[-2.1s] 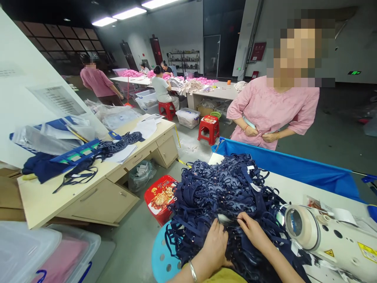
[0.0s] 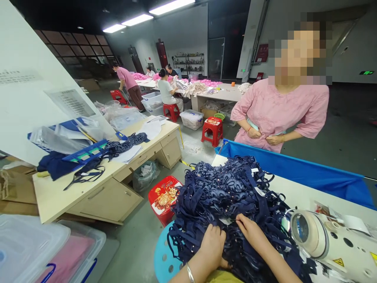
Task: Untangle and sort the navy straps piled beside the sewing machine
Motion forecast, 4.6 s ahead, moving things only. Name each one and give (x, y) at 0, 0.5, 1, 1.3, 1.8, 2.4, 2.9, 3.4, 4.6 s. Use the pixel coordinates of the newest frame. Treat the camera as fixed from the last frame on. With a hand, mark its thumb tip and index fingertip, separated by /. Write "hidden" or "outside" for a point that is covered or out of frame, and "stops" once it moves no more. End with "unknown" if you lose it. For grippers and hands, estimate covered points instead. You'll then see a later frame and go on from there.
left hand: (232, 272)/(222, 234) (232, 273)/(221, 237) (229, 270)/(222, 223) (232, 274)/(223, 231) (233, 248)/(225, 219) (221, 228)/(224, 221) (221, 230)/(226, 227) stops
right hand: (237, 221)/(236, 224) (242, 206)/(240, 205) (241, 223)/(239, 225) (232, 218)/(231, 220) (238, 211)/(236, 212) (240, 218)/(238, 220) (234, 215)/(233, 217) (232, 214)/(230, 216) (237, 208)/(235, 209)

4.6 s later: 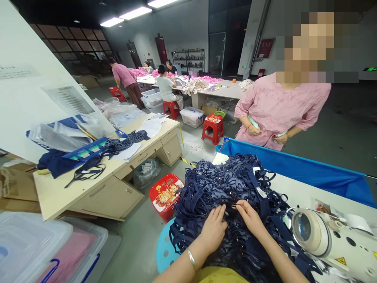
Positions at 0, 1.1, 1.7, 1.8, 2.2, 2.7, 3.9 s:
pile of navy straps: (232, 216) (230, 216) (231, 216) (230, 216) (231, 216) (229, 214) (224, 199)
left hand: (225, 229)/(226, 227) (224, 229)/(226, 219) (224, 228)/(229, 218) (224, 227)/(229, 218) (224, 228)/(230, 219) (221, 228)/(229, 208) (217, 223)/(231, 212)
right hand: (238, 207)/(236, 208) (240, 217)/(234, 214) (235, 216)/(232, 217) (235, 215)/(234, 217) (241, 209)/(239, 208) (242, 212)/(239, 211) (240, 205)/(236, 206)

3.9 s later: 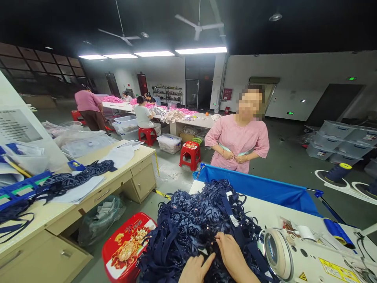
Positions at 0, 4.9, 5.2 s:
right hand: (219, 239)/(216, 242) (215, 245)/(213, 246) (214, 247)/(212, 249)

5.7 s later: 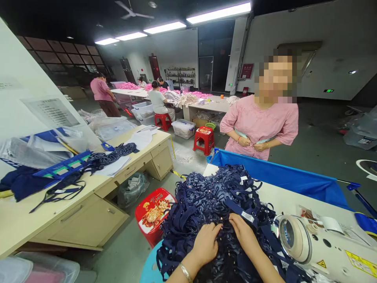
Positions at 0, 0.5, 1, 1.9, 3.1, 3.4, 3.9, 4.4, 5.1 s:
left hand: (214, 243)/(222, 226) (213, 242)/(219, 227) (216, 245)/(219, 233) (218, 240)/(215, 220) (221, 233)/(218, 227) (223, 235)/(218, 229) (220, 233)/(218, 227) (221, 231)/(215, 224) (221, 230)/(214, 224)
right hand: (231, 221)/(228, 220) (227, 222)/(223, 223) (227, 210)/(224, 209) (224, 208)/(223, 209) (223, 208)/(222, 208) (225, 214)/(223, 216) (222, 203)/(218, 202) (221, 213)/(220, 215) (225, 209)/(224, 211)

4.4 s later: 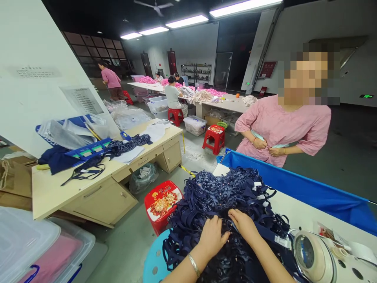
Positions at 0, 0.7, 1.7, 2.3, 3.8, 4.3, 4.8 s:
left hand: (228, 233)/(222, 224) (228, 232)/(221, 224) (226, 224)/(222, 209) (227, 228)/(220, 225) (225, 227)/(220, 223) (226, 228)/(222, 218) (225, 228)/(223, 221)
right hand: (230, 214)/(228, 217) (235, 211)/(233, 213) (235, 209)/(233, 210) (229, 202)/(226, 203) (231, 205)/(229, 207) (236, 211)/(234, 211) (234, 212)/(231, 212)

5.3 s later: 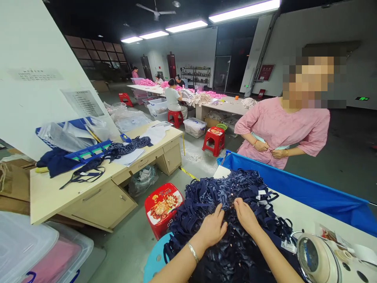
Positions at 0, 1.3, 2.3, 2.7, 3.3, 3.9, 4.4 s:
left hand: (227, 223)/(225, 212) (231, 225)/(225, 221) (232, 224)/(226, 215) (232, 223)/(226, 211) (233, 226)/(225, 220) (233, 226)/(227, 219) (233, 224)/(233, 212)
right hand: (236, 201)/(234, 203) (241, 206)/(239, 207) (240, 205)/(239, 207) (240, 207)/(238, 208) (240, 197)/(238, 197) (242, 207)/(240, 208) (241, 208)/(238, 209)

